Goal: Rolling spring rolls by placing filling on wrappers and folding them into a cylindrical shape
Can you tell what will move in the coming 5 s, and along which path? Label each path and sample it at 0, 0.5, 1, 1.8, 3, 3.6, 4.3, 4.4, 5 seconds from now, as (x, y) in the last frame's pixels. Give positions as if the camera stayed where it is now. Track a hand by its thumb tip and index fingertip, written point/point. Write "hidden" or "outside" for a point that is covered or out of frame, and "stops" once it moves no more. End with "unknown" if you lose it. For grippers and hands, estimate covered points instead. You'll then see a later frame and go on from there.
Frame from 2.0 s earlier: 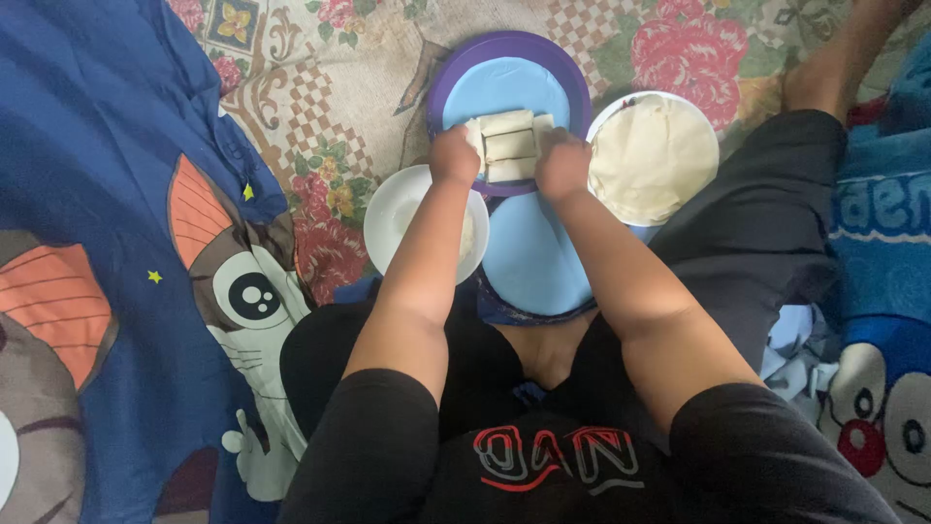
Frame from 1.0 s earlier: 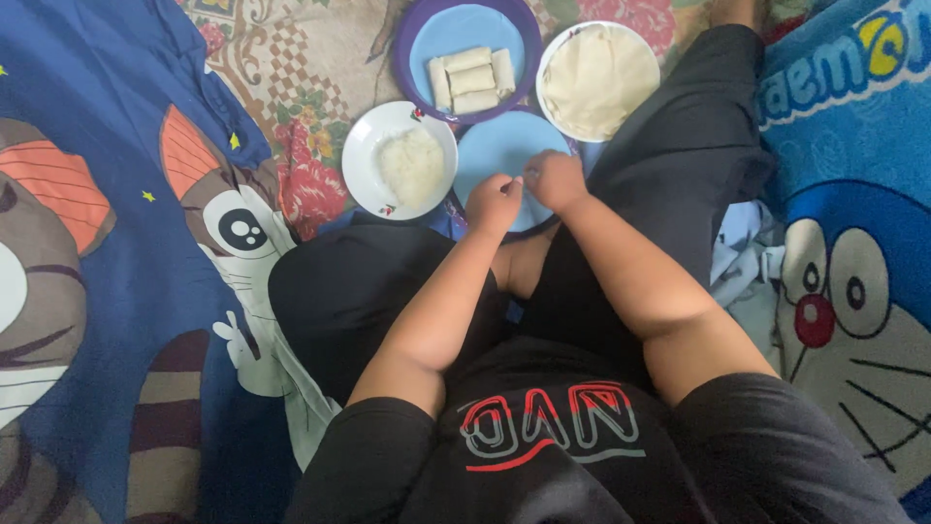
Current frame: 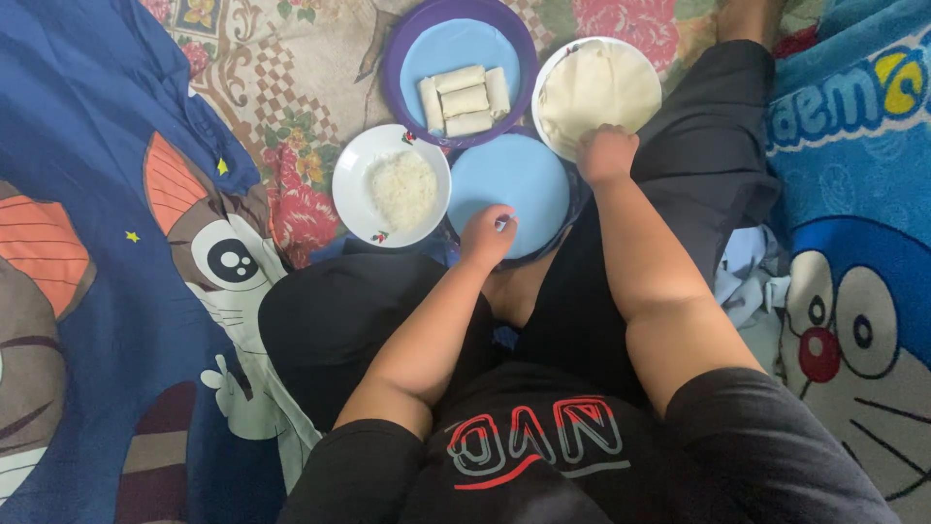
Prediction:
thin round spring roll wrapper: (596, 96) (594, 96) (497, 178) (506, 184) (515, 177) stops
left hand: (518, 219)/(512, 213) (515, 219)/(510, 213) (481, 199)/(472, 194) (483, 215)/(474, 200) (499, 215)/(493, 193) (475, 218)/(478, 197) (489, 219)/(485, 198) (491, 223)/(489, 205) (493, 221)/(491, 197)
right hand: (583, 146)/(587, 146) (596, 125)/(595, 125) (481, 237)/(485, 231) (550, 191)/(548, 170) (528, 213)/(528, 197) (523, 213)/(524, 198) (525, 211)/(520, 199) (521, 222)/(517, 207) (518, 211)/(519, 203)

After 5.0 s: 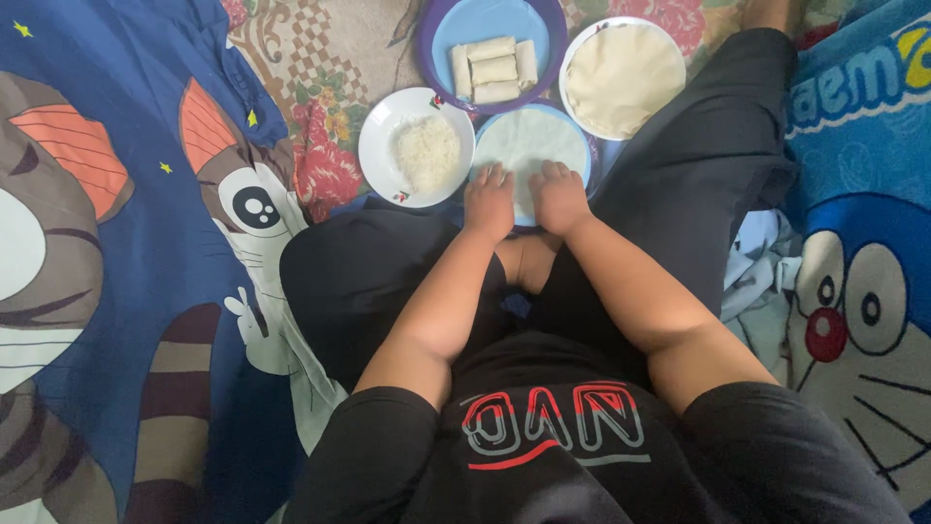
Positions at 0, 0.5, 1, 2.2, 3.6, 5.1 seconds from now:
left hand: (511, 199)/(511, 176) (514, 203)/(510, 179) (511, 194)/(511, 182) (424, 168)/(418, 167) (425, 164)/(422, 164) (523, 185)/(524, 180)
right hand: (536, 192)/(538, 185) (540, 193)/(538, 181) (535, 192)/(537, 183) (447, 167)/(434, 154) (443, 167)/(444, 166) (536, 182)/(539, 177)

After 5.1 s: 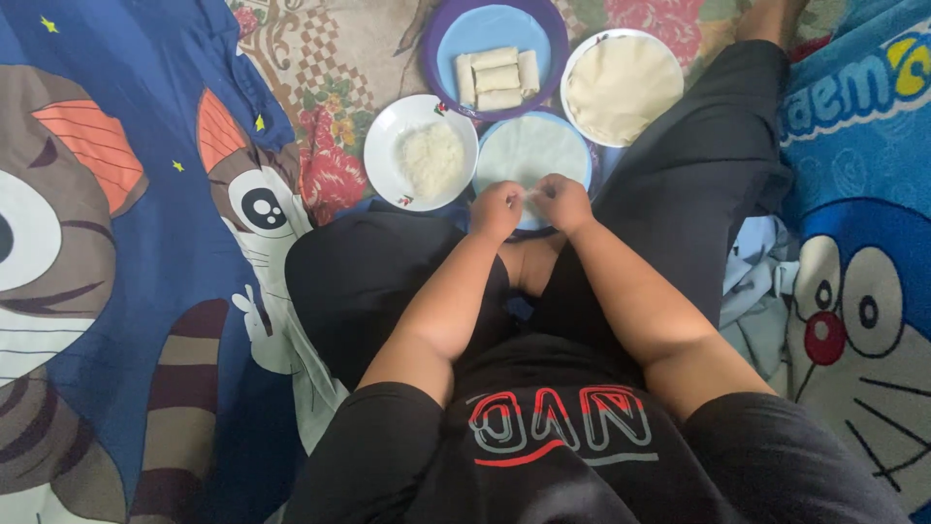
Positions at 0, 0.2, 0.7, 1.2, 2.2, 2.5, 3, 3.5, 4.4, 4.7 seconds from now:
left hand: (521, 196)/(521, 192) (515, 196)/(514, 188) (502, 189)/(506, 179) (512, 199)/(517, 187) (513, 206)/(510, 193) (512, 197)/(513, 198) (512, 198)/(514, 199) (432, 170)/(431, 176) (426, 175)/(423, 167) (419, 161)/(419, 153)
right hand: (533, 194)/(536, 189) (542, 186)/(542, 181) (545, 193)/(543, 185) (536, 194)/(528, 187) (522, 206)/(526, 197) (531, 196)/(525, 189) (527, 200)/(530, 197) (466, 175)/(466, 167) (438, 170)/(441, 166) (425, 155)/(422, 149)

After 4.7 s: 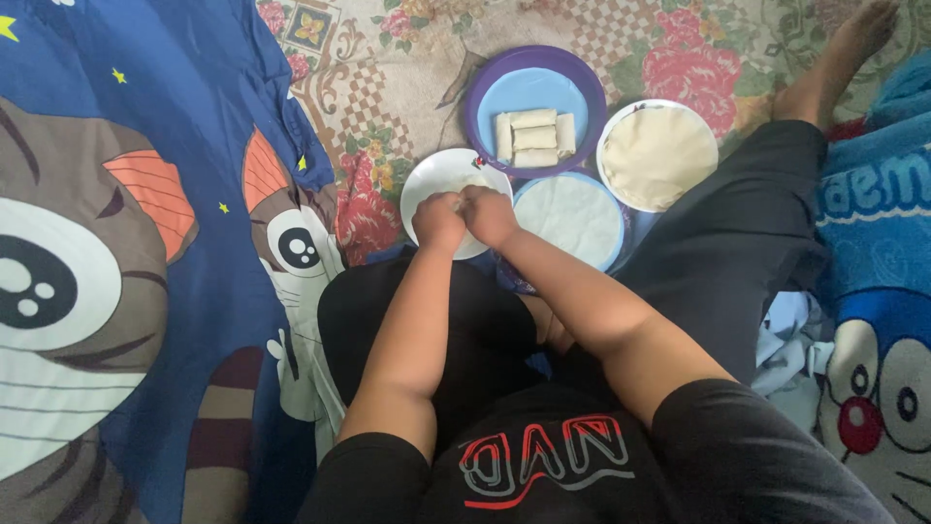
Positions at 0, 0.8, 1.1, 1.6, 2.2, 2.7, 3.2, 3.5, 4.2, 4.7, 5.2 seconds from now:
pinch of white shredded filling: (461, 205) (544, 216) (560, 242) (558, 247) (555, 257) stops
left hand: (458, 209)/(458, 201) (542, 222)/(539, 209) (560, 240)/(559, 228) (560, 250)/(559, 238) (550, 252)/(553, 239) (547, 264)/(546, 257) (548, 264)/(544, 254) (546, 256)/(551, 247) (545, 252)/(548, 253) (532, 235)/(530, 230) (473, 227)/(465, 216)
right hand: (465, 203)/(461, 196) (558, 220)/(556, 216) (570, 252)/(564, 242) (568, 258)/(569, 251) (571, 254)/(569, 250) (560, 258)/(563, 255) (560, 256)/(562, 253) (557, 247)/(558, 243) (564, 248)/(565, 254) (541, 234)/(542, 231) (484, 231)/(483, 224)

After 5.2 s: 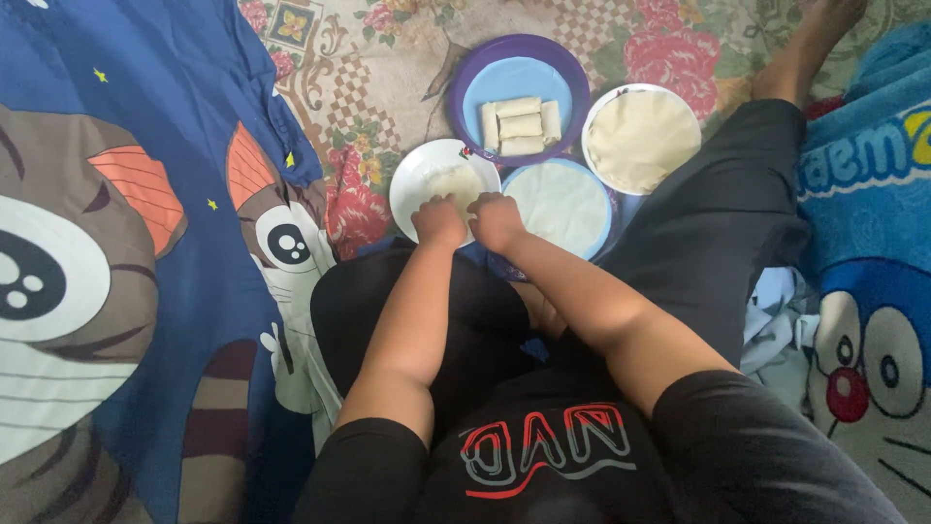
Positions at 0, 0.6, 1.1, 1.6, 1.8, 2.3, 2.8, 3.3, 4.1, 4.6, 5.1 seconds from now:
pinch of white shredded filling: hidden hidden hidden (457, 190) (480, 188) (560, 224) (549, 237) stops
left hand: (460, 216)/(452, 205) (450, 222)/(450, 206) (455, 219)/(455, 203) (454, 195)/(455, 192) (479, 193)/(473, 185) (554, 228)/(556, 220) (526, 231)/(530, 223) (549, 245)/(548, 222) (534, 240)/(532, 222) (541, 233)/(545, 220) (538, 238)/(539, 239)
right hand: (472, 220)/(471, 213) (471, 217)/(472, 213) (470, 214)/(469, 217) (453, 189)/(448, 186) (481, 186)/(479, 181) (568, 223)/(566, 219) (575, 231)/(569, 224) (568, 234)/(569, 222) (555, 248)/(560, 225) (563, 230)/(556, 219) (556, 240)/(555, 227)

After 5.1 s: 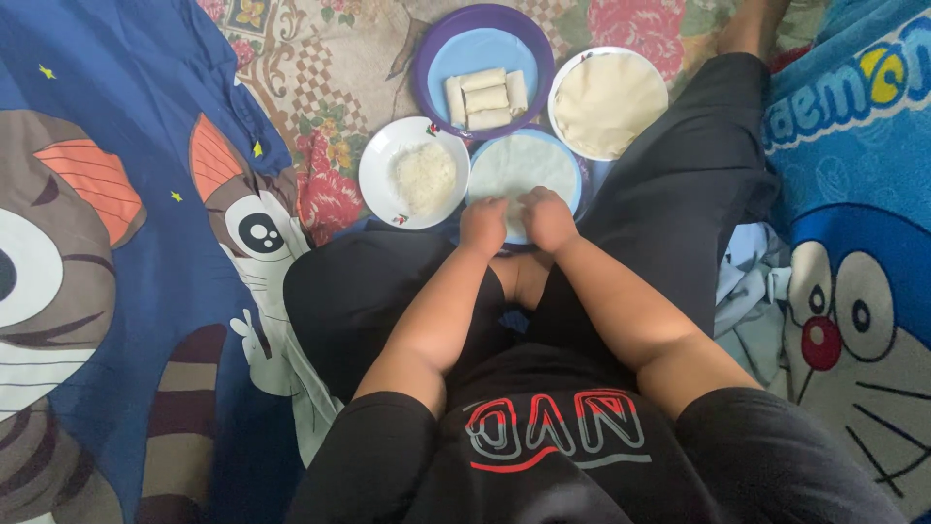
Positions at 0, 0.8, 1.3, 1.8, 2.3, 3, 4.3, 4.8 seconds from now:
pinch of white shredded filling: hidden hidden hidden hidden hidden (418, 174) (517, 212) (517, 215)
left hand: (502, 211)/(503, 212) (487, 205)/(488, 201) (417, 191)/(415, 183) (412, 197)/(420, 187) (414, 202)/(417, 198) (422, 173)/(427, 168) (514, 216)/(512, 203) (505, 211)/(508, 212)
right hand: (522, 212)/(521, 200) (499, 207)/(499, 195) (436, 200)/(436, 189) (433, 194)/(437, 193) (433, 193)/(435, 195) (422, 170)/(420, 170) (523, 207)/(516, 201) (521, 207)/(517, 199)

